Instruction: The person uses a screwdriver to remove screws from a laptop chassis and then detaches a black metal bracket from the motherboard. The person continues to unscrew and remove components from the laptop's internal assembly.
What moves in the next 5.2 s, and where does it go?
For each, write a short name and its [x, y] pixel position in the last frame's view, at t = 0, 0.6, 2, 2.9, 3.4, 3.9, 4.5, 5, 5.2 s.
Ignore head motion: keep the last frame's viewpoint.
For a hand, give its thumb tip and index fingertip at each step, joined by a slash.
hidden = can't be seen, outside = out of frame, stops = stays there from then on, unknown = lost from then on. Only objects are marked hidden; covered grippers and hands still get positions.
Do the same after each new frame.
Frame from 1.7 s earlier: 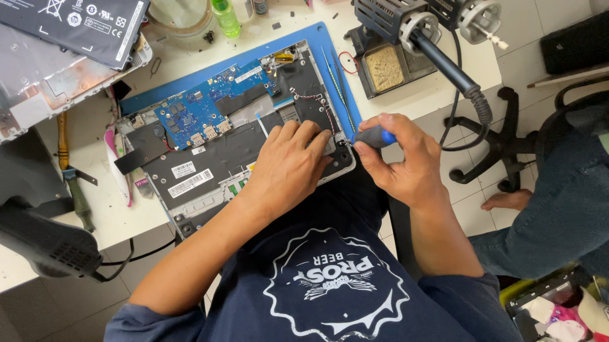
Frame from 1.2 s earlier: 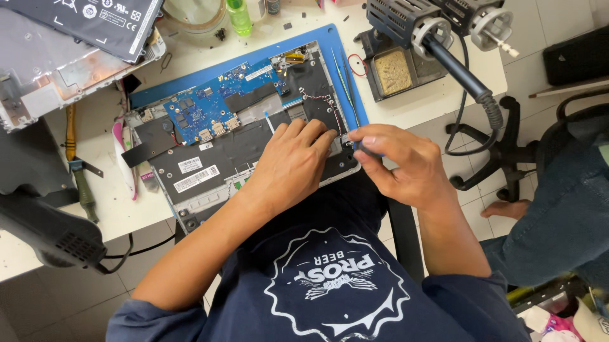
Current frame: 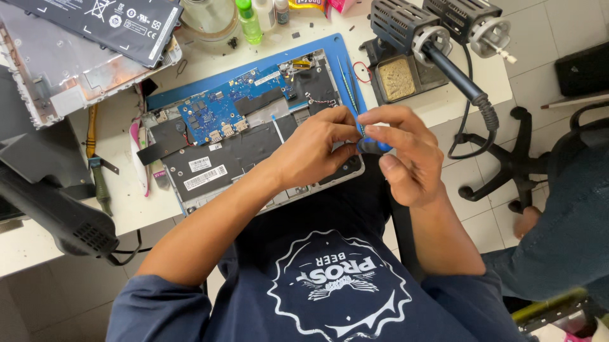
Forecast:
blue and black screwdriver: [371, 145] [372, 141] [375, 131] [385, 131] [393, 129] [390, 125] [328, 103] [320, 95] [327, 102]
left hand: [361, 149]/[361, 148] [364, 150]/[361, 146] [363, 149]/[356, 146] [353, 158]/[348, 140] [342, 155]/[341, 147] [330, 148]/[325, 145] [277, 155]/[268, 158] [268, 155]/[263, 155] [274, 147]/[275, 146]
right hand: [384, 154]/[368, 127] [359, 148]/[372, 114] [361, 140]/[379, 102] [363, 134]/[385, 93] [374, 129]/[401, 89] [364, 128]/[394, 86] [318, 110]/[325, 83] [303, 106]/[303, 79] [309, 109]/[309, 82]

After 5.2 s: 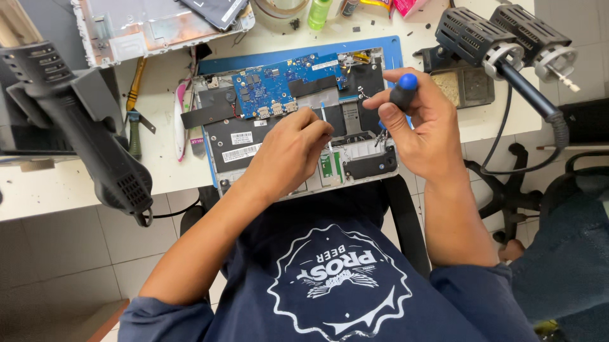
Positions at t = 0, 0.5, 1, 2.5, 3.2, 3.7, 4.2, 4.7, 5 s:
blue and black screwdriver: [400, 99] [397, 91] [395, 116] [375, 177] [374, 179] [377, 182] [377, 193] [380, 189] [380, 186]
left hand: [325, 135]/[326, 135] [303, 124]/[316, 124] [313, 137]/[326, 128] [333, 175]/[332, 169] [357, 183]/[357, 175] [359, 181]/[351, 179] [363, 184]/[359, 183] [364, 183]/[352, 180] [366, 182]/[354, 179]
right hand: [382, 102]/[385, 77] [380, 92]/[392, 65] [377, 123]/[409, 79] [359, 188]/[372, 173] [374, 195]/[367, 188] [373, 189]/[368, 175] [373, 202]/[367, 187] [362, 198]/[366, 174] [359, 197]/[366, 172]

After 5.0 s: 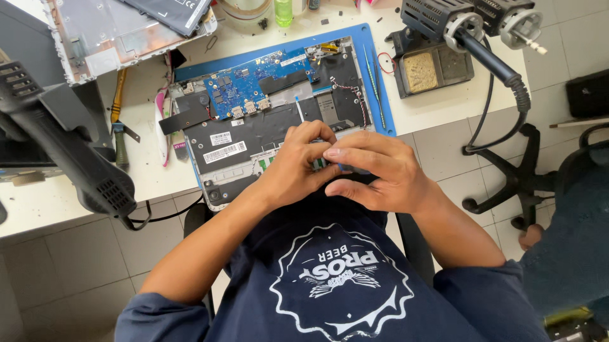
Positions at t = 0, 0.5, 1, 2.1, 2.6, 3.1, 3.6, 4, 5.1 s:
blue and black screwdriver: [344, 167] [345, 156] [344, 152] [376, 98] [356, 77] [354, 65] [355, 68] [356, 68] [343, 59]
left hand: [343, 168]/[330, 167] [340, 167]/[332, 165] [342, 164]/[327, 159] [314, 134]/[311, 134] [312, 114]/[306, 117] [291, 109]/[285, 104] [301, 109]/[290, 119] [300, 116]/[294, 116] [301, 117]/[291, 113]
right hand: [325, 180]/[327, 153] [330, 165]/[329, 139] [321, 165]/[329, 122] [368, 101]/[388, 69] [349, 73]/[368, 42] [347, 60]/[366, 31] [347, 61]/[365, 32] [348, 62]/[367, 33] [330, 50]/[353, 26]

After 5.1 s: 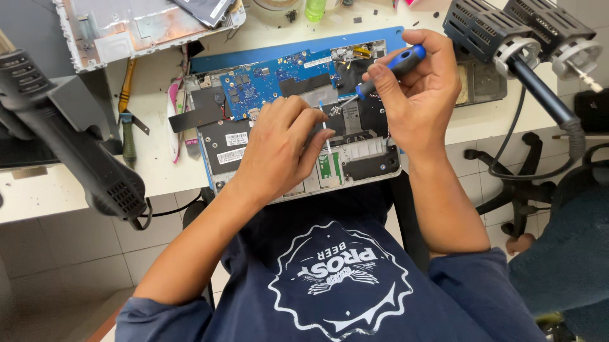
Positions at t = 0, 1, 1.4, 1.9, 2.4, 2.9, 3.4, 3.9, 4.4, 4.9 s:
blue and black screwdriver: [386, 74] [405, 84] [412, 95] [404, 96] [403, 96] [408, 96] [408, 92] [388, 89] [380, 96] [374, 94]
left hand: [332, 131]/[321, 124] [373, 169]/[359, 163] [371, 177]/[358, 165] [368, 172]/[355, 166] [364, 166]/[360, 172] [364, 168]/[365, 168] [367, 166]/[363, 172] [370, 170]/[365, 165] [364, 167]/[362, 167] [295, 135]/[300, 114]
right hand: [374, 62]/[403, 40] [399, 72]/[427, 61] [412, 85]/[434, 75] [409, 83]/[429, 73] [405, 86]/[427, 75] [412, 84]/[432, 76] [414, 78]/[434, 71] [381, 75]/[403, 68] [374, 81]/[396, 74] [366, 82]/[388, 72]

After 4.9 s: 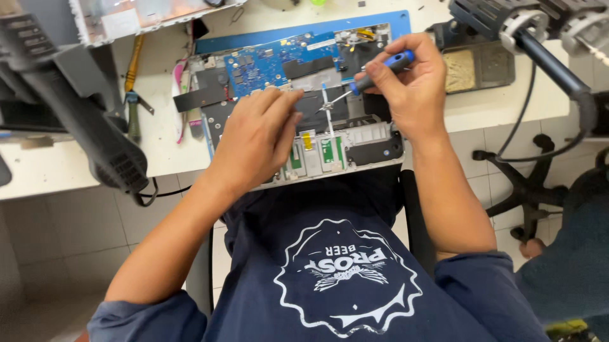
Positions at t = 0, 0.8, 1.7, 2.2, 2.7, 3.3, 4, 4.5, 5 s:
blue and black screwdriver: [376, 75] [291, 148] [290, 151] [281, 174] [273, 178] [262, 184] [259, 184] [265, 183] hidden
left hand: [296, 116]/[301, 94] [225, 130]/[234, 129] [214, 132]/[214, 109] [211, 134]/[215, 111] [210, 139]/[212, 112] [211, 144]/[201, 119] [293, 188]/[266, 112] [294, 186]/[270, 111] [299, 205]/[282, 130]
right hand: [368, 62]/[390, 53] [281, 158]/[277, 131] [283, 160]/[279, 133] [274, 180]/[266, 163] [261, 201]/[249, 195] [256, 194]/[243, 181] [254, 194]/[238, 175] [259, 193]/[245, 174] [262, 206]/[249, 202]

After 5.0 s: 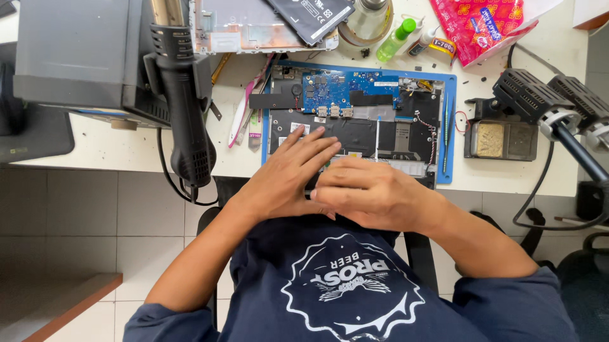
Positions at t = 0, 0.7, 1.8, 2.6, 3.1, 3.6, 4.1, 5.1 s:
blue and black screwdriver: hidden hidden [332, 188] [332, 184] [330, 183] [334, 175] [330, 161] [374, 119]
left hand: [335, 217]/[339, 146] [332, 196]/[330, 181] [333, 185]/[320, 188] [334, 182]/[326, 181] [328, 185]/[318, 181] [326, 184]/[320, 183] [335, 188]/[327, 173] [317, 169]/[321, 157]
right hand: [322, 206]/[312, 199] [321, 205]/[311, 183] [329, 190]/[315, 181] [322, 208]/[302, 175] [310, 196]/[304, 175] [308, 190]/[308, 158] [314, 175]/[315, 139] [374, 114]/[383, 82]

